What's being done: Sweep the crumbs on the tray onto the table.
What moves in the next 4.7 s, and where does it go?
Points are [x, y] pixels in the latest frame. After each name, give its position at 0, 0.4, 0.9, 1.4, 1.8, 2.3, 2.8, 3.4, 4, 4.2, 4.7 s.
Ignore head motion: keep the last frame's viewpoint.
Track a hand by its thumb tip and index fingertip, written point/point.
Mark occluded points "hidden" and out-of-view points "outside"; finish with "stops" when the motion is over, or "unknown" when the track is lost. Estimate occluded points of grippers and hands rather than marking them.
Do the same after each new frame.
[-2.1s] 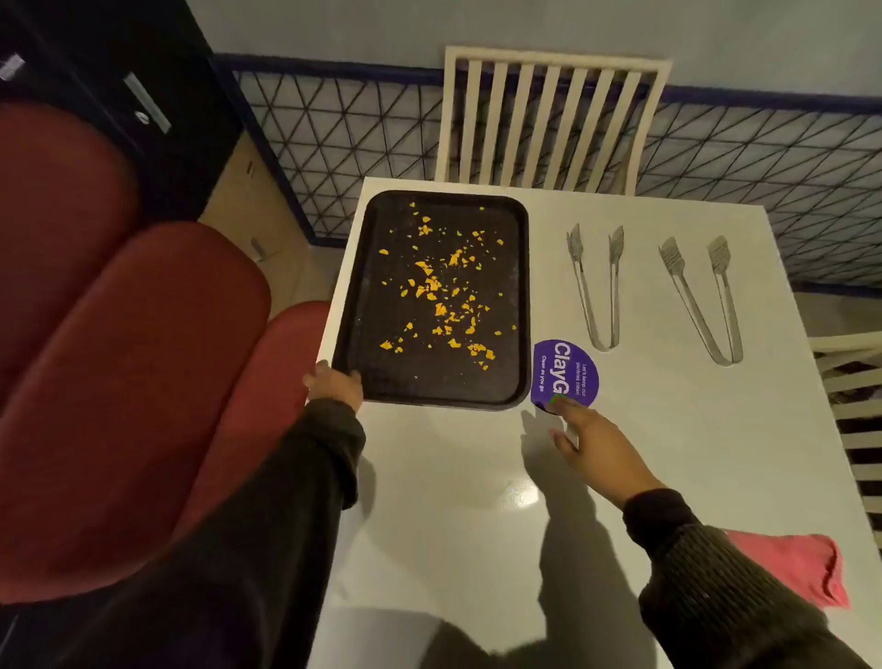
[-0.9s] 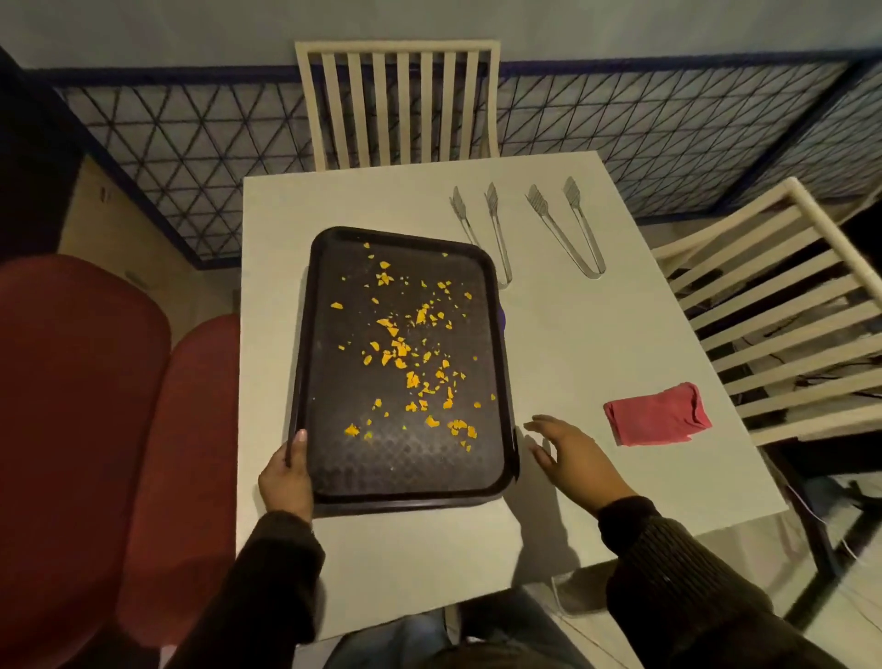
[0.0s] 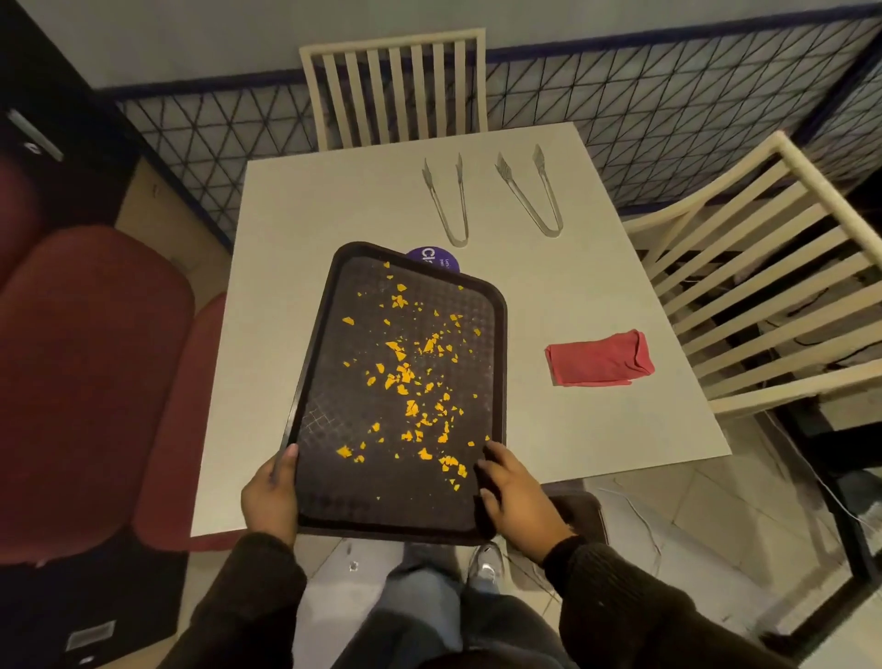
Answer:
dark brown plastic tray: [401, 386] [397, 377] [401, 370] [418, 356] [411, 351] [412, 351] [407, 353] stops
pink cleaning cloth: [599, 360] [599, 360] [581, 360] [361, 408] [450, 411] [352, 401] [438, 372] [458, 376] [381, 329] [459, 354] [376, 281]
yellow crumbs: [411, 379] [410, 374] [411, 366] [427, 345] [422, 339] [423, 343] [415, 320] [426, 300] [464, 336] [435, 291] [485, 339]
left hand: [292, 446]/[300, 452] [284, 428]/[293, 435] [288, 418]/[295, 422] [316, 414]/[328, 416] [313, 412]/[321, 412] [322, 401]/[324, 387] [316, 405]/[314, 377] [311, 412]/[308, 382] [306, 411]/[299, 382] [303, 410]/[294, 380] [303, 400]/[298, 369]
right hand: [481, 489]/[476, 458] [565, 404]/[559, 377] [585, 370]/[586, 351] [377, 431]/[368, 391] [456, 437]/[449, 406] [361, 431]/[354, 399] [439, 383]/[432, 361] [466, 381]/[461, 365] [393, 342]/[384, 320] [466, 358]/[460, 345] [377, 295]/[380, 271]

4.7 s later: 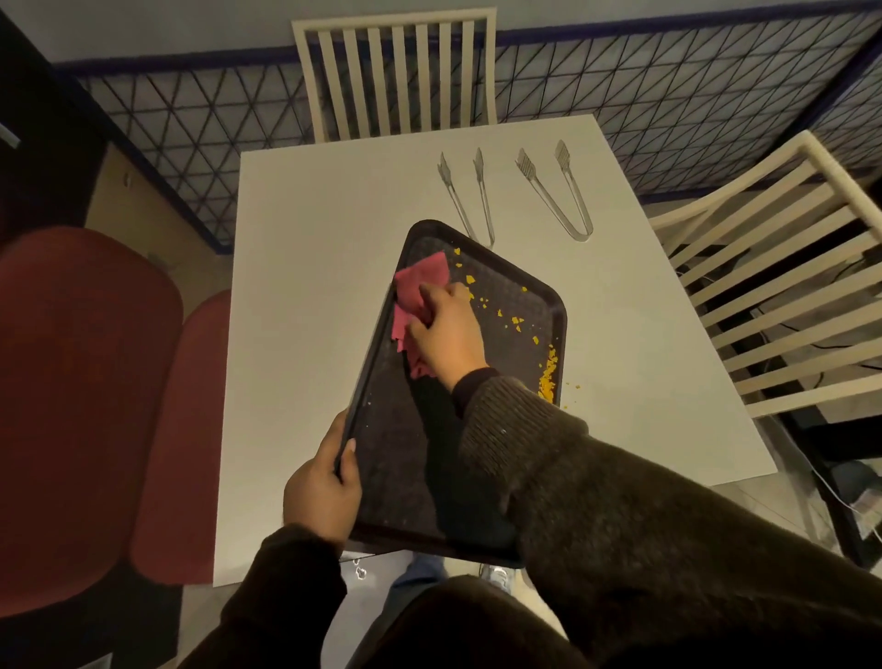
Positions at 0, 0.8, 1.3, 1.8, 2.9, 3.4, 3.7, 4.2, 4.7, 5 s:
dark brown plastic tray: [455, 389] [463, 394] [476, 377] [475, 357] [463, 354] [450, 379] [438, 372] [448, 369] [474, 367] [505, 342]
pink cleaning cloth: [418, 301] [453, 268] [515, 277] [601, 341] [533, 385] [539, 444] [572, 403] [482, 493] [597, 405] [596, 378]
yellow crumbs: [542, 366] [561, 348] [544, 480] [556, 453] [658, 367] [623, 387] [597, 376] [635, 395] [614, 376] [676, 398]
left hand: [346, 440]/[335, 403] [355, 434]/[348, 396] [368, 407]/[366, 368] [375, 342]/[381, 310] [366, 280]/[371, 262] [367, 275]/[379, 254] [370, 259]/[386, 237] [380, 246]/[395, 225] [423, 222]/[443, 196] [434, 214]/[450, 180]
right hand: [420, 317]/[421, 289] [467, 284]/[461, 268] [527, 285]/[519, 276] [617, 349]/[611, 337] [567, 410]/[535, 372] [574, 460]/[552, 469] [598, 420]/[580, 420] [525, 499]/[486, 497] [611, 414]/[592, 409] [614, 398]/[593, 389]

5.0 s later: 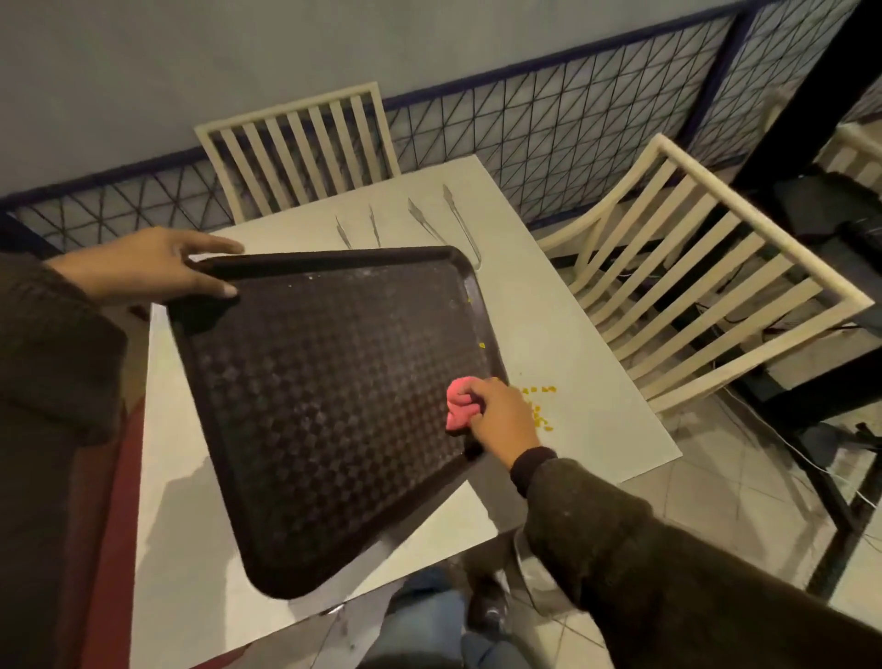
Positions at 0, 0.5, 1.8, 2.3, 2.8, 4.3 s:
dark brown plastic tray: [347, 389] [339, 355] [332, 348] [323, 343] [315, 338] [318, 345]
pink cleaning cloth: [463, 403] [479, 382] [491, 397] [495, 405] [487, 410] [469, 412]
yellow crumbs: [537, 407] [537, 385] [472, 410] [469, 403] [477, 430] [529, 397]
left hand: [239, 290]/[258, 257] [198, 275]/[201, 238] [178, 279]/[164, 245] unknown
right hand: [484, 418]/[462, 414] [492, 392]/[468, 377] [500, 399]/[477, 393] [497, 402]/[487, 401] [482, 399]/[484, 402] [463, 400]/[465, 409]

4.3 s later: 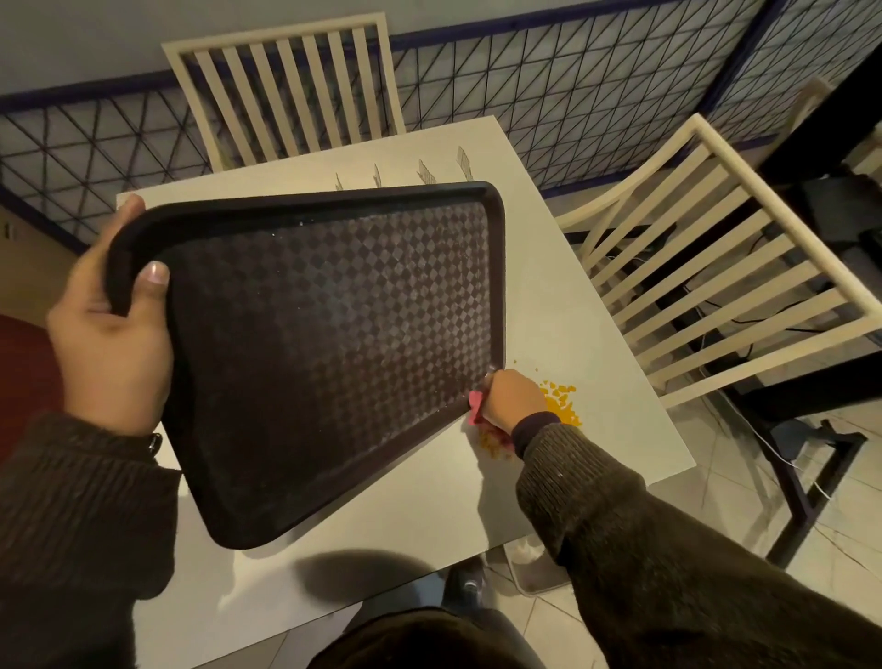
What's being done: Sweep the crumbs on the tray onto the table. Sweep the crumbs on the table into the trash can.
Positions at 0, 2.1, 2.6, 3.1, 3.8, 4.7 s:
dark brown plastic tray: [331, 338] hidden [300, 342] [239, 364] [194, 241] [246, 240]
pink cleaning cloth: [477, 406] [570, 313] [583, 324] stops
right hand: [479, 398]/[481, 408] [559, 337]/[553, 328] [509, 291]/[521, 274] [430, 308]/[415, 332] [326, 227]/[321, 241] [365, 239]/[373, 249]

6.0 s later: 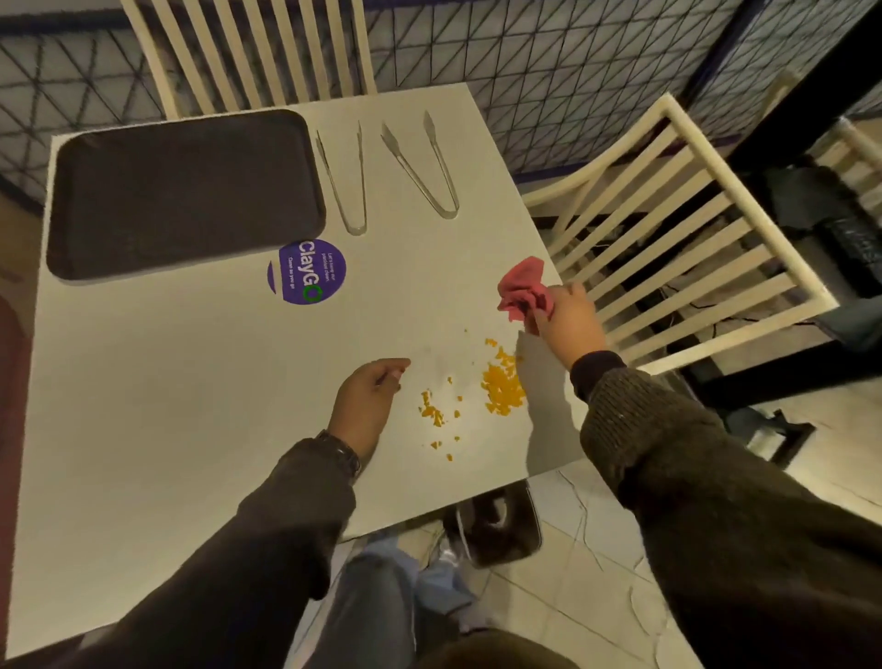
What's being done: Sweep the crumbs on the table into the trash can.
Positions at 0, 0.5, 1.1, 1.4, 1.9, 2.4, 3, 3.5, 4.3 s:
pink cleaning cloth: [525, 294] [455, 286] [401, 428] [412, 407] [359, 407] [415, 394] [375, 344] [433, 328] [396, 424]
yellow crumbs: [499, 383] [499, 383] [499, 383] [499, 383] [499, 383] [501, 383] [509, 392] [508, 389] [515, 403]
left hand: [393, 372]/[410, 364] [365, 362]/[384, 351] [372, 427]/[381, 400] [430, 433]/[405, 387] [380, 429]/[361, 392] [440, 428]/[442, 405] [391, 373]/[384, 343] [455, 354]/[450, 320] [413, 445]/[396, 416]
right hand: [538, 306]/[538, 303] [462, 288]/[455, 289] [399, 408]/[387, 394] [494, 405]/[487, 390] [563, 447]/[554, 442] [599, 471]/[581, 463] [585, 478]/[568, 470] [596, 461]/[579, 454] [594, 469]/[579, 460]

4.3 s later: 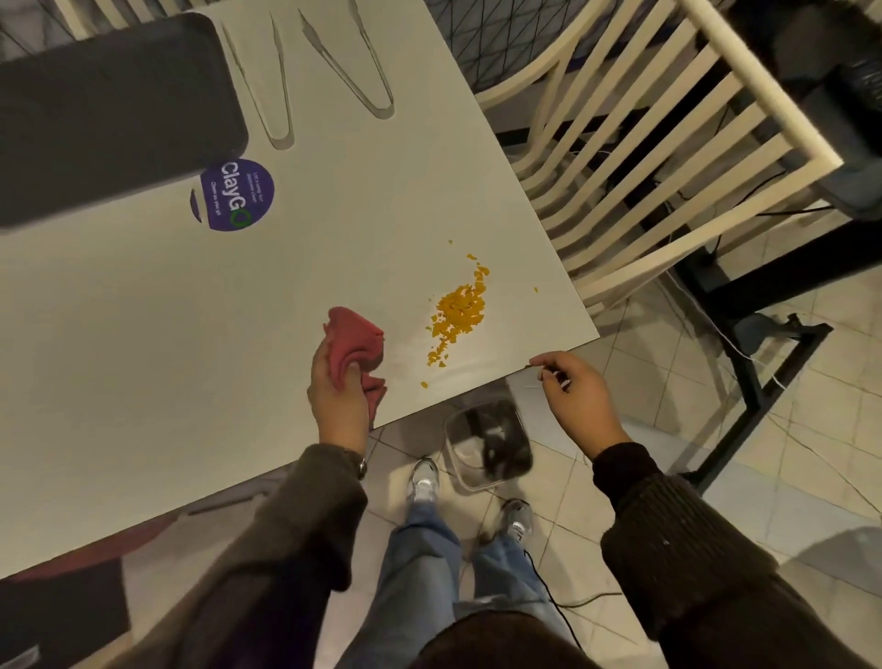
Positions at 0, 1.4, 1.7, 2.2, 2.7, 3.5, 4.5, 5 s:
pink cleaning cloth: [356, 352] [431, 235] [461, 261] [474, 302] [442, 341] [451, 375] [493, 260] [514, 331]
yellow crumbs: [459, 310] [466, 310] [472, 313] [479, 356] [484, 361] [522, 351] [515, 346] [521, 390]
left hand: [349, 362]/[331, 334] [424, 251]/[439, 224] [449, 275]/[468, 246] [458, 312]/[477, 289] [434, 364]/[436, 331] [437, 388]/[424, 358] [478, 282]/[499, 263] [506, 361]/[522, 328]
right hand: [546, 371]/[530, 363] [584, 376]/[567, 365] [586, 377]/[569, 365] [573, 377]/[557, 365] [579, 381]/[562, 370] [609, 381]/[591, 371] [615, 386]/[600, 377] [609, 394]/[594, 385]

